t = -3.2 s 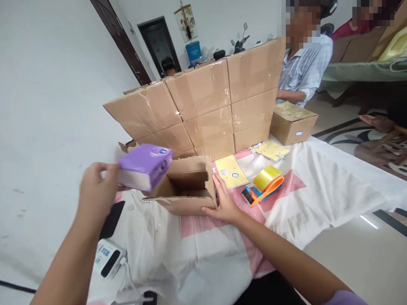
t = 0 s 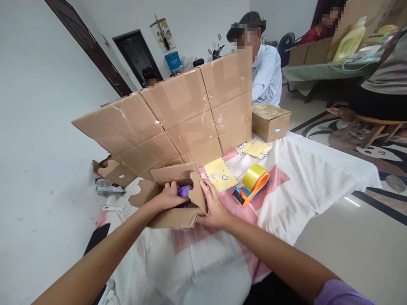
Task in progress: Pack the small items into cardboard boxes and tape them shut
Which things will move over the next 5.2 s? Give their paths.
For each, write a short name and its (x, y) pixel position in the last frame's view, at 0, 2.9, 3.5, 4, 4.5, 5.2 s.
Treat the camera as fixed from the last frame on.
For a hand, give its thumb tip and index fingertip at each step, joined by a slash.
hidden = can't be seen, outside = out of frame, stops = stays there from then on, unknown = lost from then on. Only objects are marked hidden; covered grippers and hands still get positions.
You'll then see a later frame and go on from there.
small cardboard box: (174, 198) (186, 212) (184, 222) stops
orange tape dispenser with yellow tape roll: (252, 184) (249, 186) (248, 225) (283, 218) (272, 218) (261, 218)
strip of clear tape: hidden hidden hidden (273, 294) (209, 259) (203, 266)
left hand: (190, 201)/(181, 191) (171, 215)/(173, 206) (247, 250)/(245, 244) outside (203, 259)/(206, 255) (199, 292)/(192, 256)
right hand: (191, 220)/(200, 181) (244, 184)/(246, 186) (270, 231)/(258, 235) (327, 217)/(297, 223) unknown

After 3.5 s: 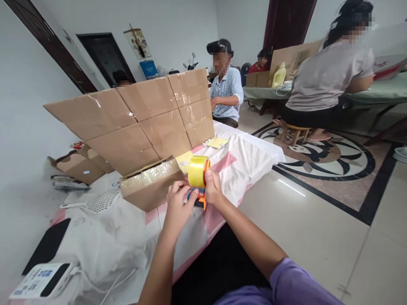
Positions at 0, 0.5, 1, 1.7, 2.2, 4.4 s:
orange tape dispenser with yellow tape roll: (198, 179) (213, 164) (212, 166) stops
strip of clear tape: hidden (206, 203) (172, 207) (165, 202) (149, 178) (153, 182)
left hand: (196, 190)/(197, 191) (206, 211)/(207, 224) (167, 206)/(170, 207) (160, 211)/(157, 200) (146, 188)/(138, 177) (153, 201)/(154, 190)
right hand: (205, 170)/(202, 179) (229, 154)/(221, 166) unknown

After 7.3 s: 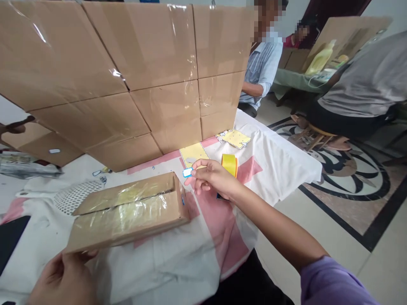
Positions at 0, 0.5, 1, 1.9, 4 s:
small cardboard box: (129, 212) (124, 213) (119, 214) (115, 216) (114, 218)
small white label with blue border: (188, 172) (193, 186) (198, 189) (194, 157) (199, 156)
right hand: (187, 175)/(195, 170) (199, 184)/(201, 190) (203, 189)/(203, 195) (193, 156)/(192, 160) (191, 166)/(184, 168)

